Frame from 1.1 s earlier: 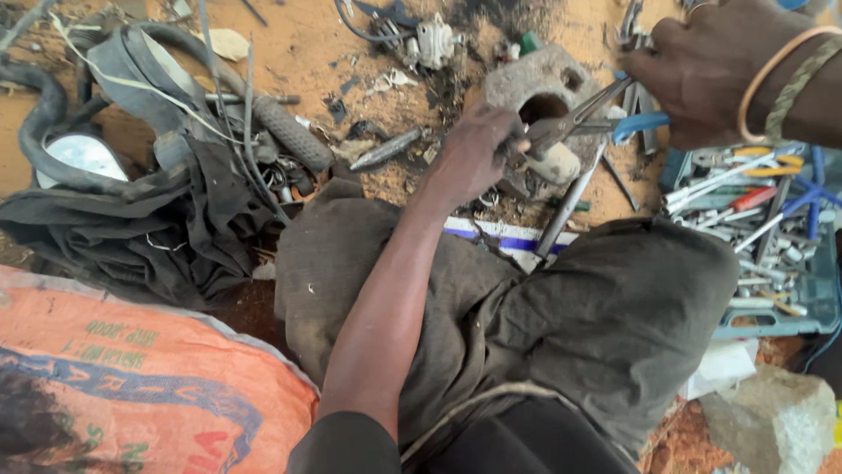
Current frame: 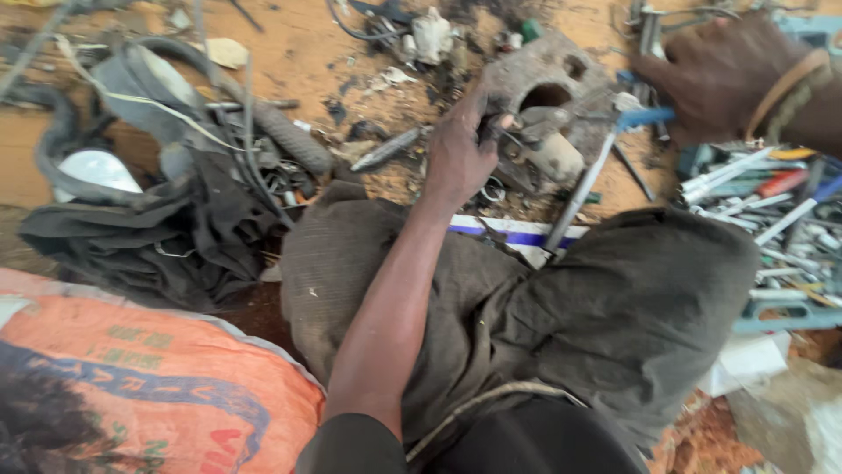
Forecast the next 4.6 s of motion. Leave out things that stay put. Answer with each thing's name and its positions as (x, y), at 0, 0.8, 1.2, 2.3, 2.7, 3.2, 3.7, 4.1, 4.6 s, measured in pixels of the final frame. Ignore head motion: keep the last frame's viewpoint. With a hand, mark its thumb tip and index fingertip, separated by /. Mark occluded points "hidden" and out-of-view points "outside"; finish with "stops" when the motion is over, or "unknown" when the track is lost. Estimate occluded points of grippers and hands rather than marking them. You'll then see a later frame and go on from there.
blue-handled metal snips: (585, 118) (541, 224) (533, 201) (567, 186) (561, 156) (564, 141) (563, 122) (571, 116) (677, 160)
pale metal cylindrical motor housing: (554, 155) (550, 150) (551, 147) (528, 146) (529, 136) (526, 132) (521, 126) (527, 123) (544, 114)
dark motor end cap with wire: (500, 132) (513, 124) (515, 120) (494, 121) (503, 109) (495, 112) (492, 102) (502, 104) (440, 92)
left hand: (493, 135)/(500, 94) (502, 135)/(504, 107) (518, 129)/(515, 130) (492, 91)/(499, 78) (508, 96)/(513, 92) (486, 99)/(493, 77) (488, 94)/(497, 78) (496, 88)/(509, 75) (437, 65)/(440, 60)
right hand: (667, 133)/(659, 65) (560, 272)/(534, 268) (549, 242)/(505, 242) (577, 236)/(604, 184) (579, 194)/(606, 127) (607, 159)/(614, 119) (621, 151)/(619, 93) (607, 151)/(611, 86) (639, 218)/(646, 189)

